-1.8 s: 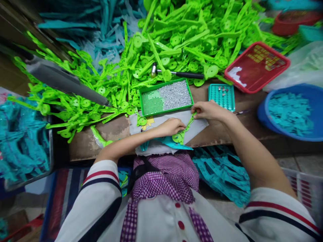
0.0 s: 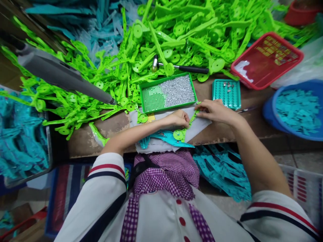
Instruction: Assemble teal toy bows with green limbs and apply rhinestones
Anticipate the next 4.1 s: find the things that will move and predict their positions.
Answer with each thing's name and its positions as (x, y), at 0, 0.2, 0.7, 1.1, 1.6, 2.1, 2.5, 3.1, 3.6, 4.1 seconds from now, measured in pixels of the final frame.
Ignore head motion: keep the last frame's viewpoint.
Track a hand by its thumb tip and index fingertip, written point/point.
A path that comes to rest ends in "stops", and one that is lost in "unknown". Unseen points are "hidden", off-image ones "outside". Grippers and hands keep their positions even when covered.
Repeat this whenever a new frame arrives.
left hand: (188, 128)/(189, 124) (189, 128)/(188, 124) (189, 129)/(188, 124) (189, 128)/(188, 124) (189, 128)/(188, 124) (184, 129)/(184, 131) (175, 139)/(181, 136) (181, 134)/(183, 136) (171, 137)/(175, 136) (173, 139)/(178, 139)
right hand: (195, 115)/(194, 113) (192, 121)/(189, 120) (192, 123)/(189, 121) (191, 122)/(190, 120) (197, 113)/(193, 111) (189, 126)/(187, 124) (187, 126)/(187, 125) (188, 126)/(187, 125) (187, 128)/(188, 125) (187, 129)/(189, 125)

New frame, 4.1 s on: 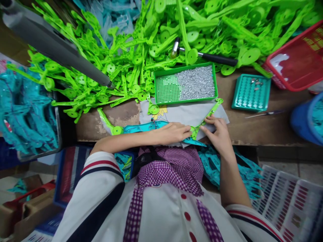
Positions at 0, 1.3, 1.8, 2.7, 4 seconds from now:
teal toy bow with green limbs: (156, 126) (156, 136) (155, 134) stops
left hand: (185, 134)/(189, 134) (173, 127)/(176, 130) (171, 126)/(177, 132) (172, 125)/(177, 132) (167, 124)/(174, 127)
right hand: (201, 125)/(203, 121) (184, 134)/(183, 134) (183, 133)/(182, 135) (184, 135)/(178, 131) (208, 116)/(206, 112)

